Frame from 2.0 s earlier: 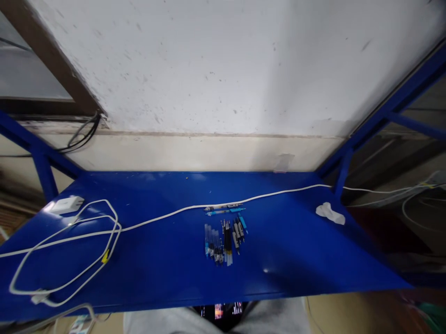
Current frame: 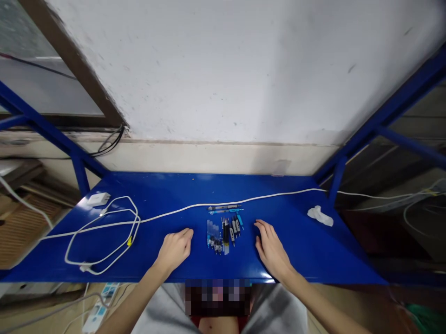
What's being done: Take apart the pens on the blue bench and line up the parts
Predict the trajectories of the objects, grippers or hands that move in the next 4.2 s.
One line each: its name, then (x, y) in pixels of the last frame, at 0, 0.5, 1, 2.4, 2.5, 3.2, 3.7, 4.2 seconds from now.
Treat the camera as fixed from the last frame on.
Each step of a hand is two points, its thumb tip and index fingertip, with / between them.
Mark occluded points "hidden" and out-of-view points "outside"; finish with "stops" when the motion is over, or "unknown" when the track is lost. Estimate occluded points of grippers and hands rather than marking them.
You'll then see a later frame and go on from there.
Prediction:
left hand: (186, 236)/(190, 242) (184, 234)/(189, 241) (183, 234)/(187, 241) (185, 236)/(192, 236) (185, 236)/(192, 236) (185, 235)/(192, 236) (205, 222)/(203, 231) (207, 222)/(204, 230)
right hand: (259, 236)/(253, 225) (260, 236)/(254, 221) (260, 236)/(255, 221) (260, 236)/(255, 221) (260, 237)/(254, 221) (259, 238)/(258, 221) (219, 259)/(222, 216) (219, 249)/(223, 215)

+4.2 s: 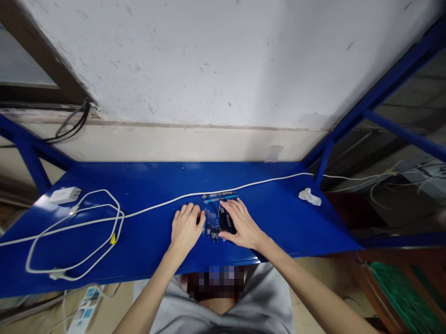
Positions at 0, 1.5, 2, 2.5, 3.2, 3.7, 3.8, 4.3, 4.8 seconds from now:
clear pen barrel with blue tip: (204, 223) (202, 220) (202, 218) (202, 218) (195, 208) stops
left hand: (202, 211)/(199, 220) (201, 213)/(199, 219) (201, 212)/(199, 218) (201, 212)/(199, 218) (196, 206)/(197, 211) (195, 207)/(195, 210) (195, 207)/(196, 210) (196, 207)/(197, 210) (196, 209)/(200, 206)
right hand: (218, 237)/(219, 203) (221, 247)/(222, 202) (221, 248)/(222, 201) (219, 246)/(223, 204) stops

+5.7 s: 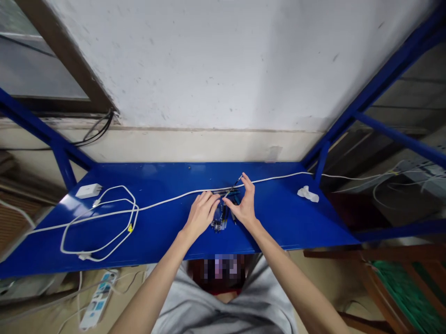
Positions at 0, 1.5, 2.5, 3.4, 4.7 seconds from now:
clear pen barrel with blue tip: (215, 200) (210, 197) (201, 199) stops
black ink refill: (232, 189) (220, 194) (214, 196) (216, 194) (218, 195)
left hand: (218, 201)/(221, 197) (214, 200)/(217, 196) (205, 199)/(211, 199) (208, 198)/(212, 200) (210, 198)/(213, 201)
right hand: (224, 197)/(241, 177) (231, 200)/(223, 194) (219, 201)/(220, 201) (218, 202)/(220, 201) (224, 194)/(225, 194)

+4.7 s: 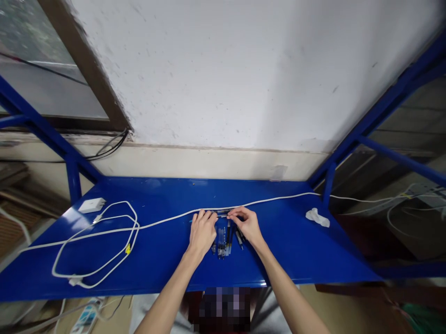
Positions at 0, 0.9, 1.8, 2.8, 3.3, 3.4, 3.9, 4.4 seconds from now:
light blue pen top: hidden hidden (245, 223) (237, 215) (235, 217) (235, 217) (228, 219) hidden
left hand: (213, 218)/(217, 222) (231, 222)/(229, 219) (225, 219)/(228, 220) (225, 218)/(228, 219) (226, 218)/(229, 219) (226, 218)/(229, 219) (220, 221)/(229, 214) (220, 221)/(227, 206)
right hand: (229, 216)/(230, 215) (231, 216)/(233, 217) (243, 222)/(246, 227) (242, 213)/(238, 214) (240, 216)/(236, 216) (239, 216)/(235, 216) (233, 220)/(228, 219) (227, 216)/(222, 216)

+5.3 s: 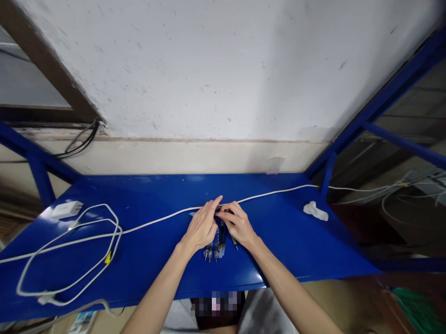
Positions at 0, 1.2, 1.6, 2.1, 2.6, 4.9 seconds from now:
clear pen barrel with blue tip: (206, 213) (216, 212) (215, 215) stops
left hand: (211, 221)/(220, 197) (210, 212)/(211, 212) (212, 217)/(213, 216) (211, 216)/(213, 215) (213, 219)/(214, 219) (201, 298)/(207, 309)
right hand: (223, 216)/(214, 215) (230, 206)/(230, 217) (230, 207)/(233, 220) (227, 212)/(224, 214) (227, 215)/(226, 219) (252, 257)/(245, 262)

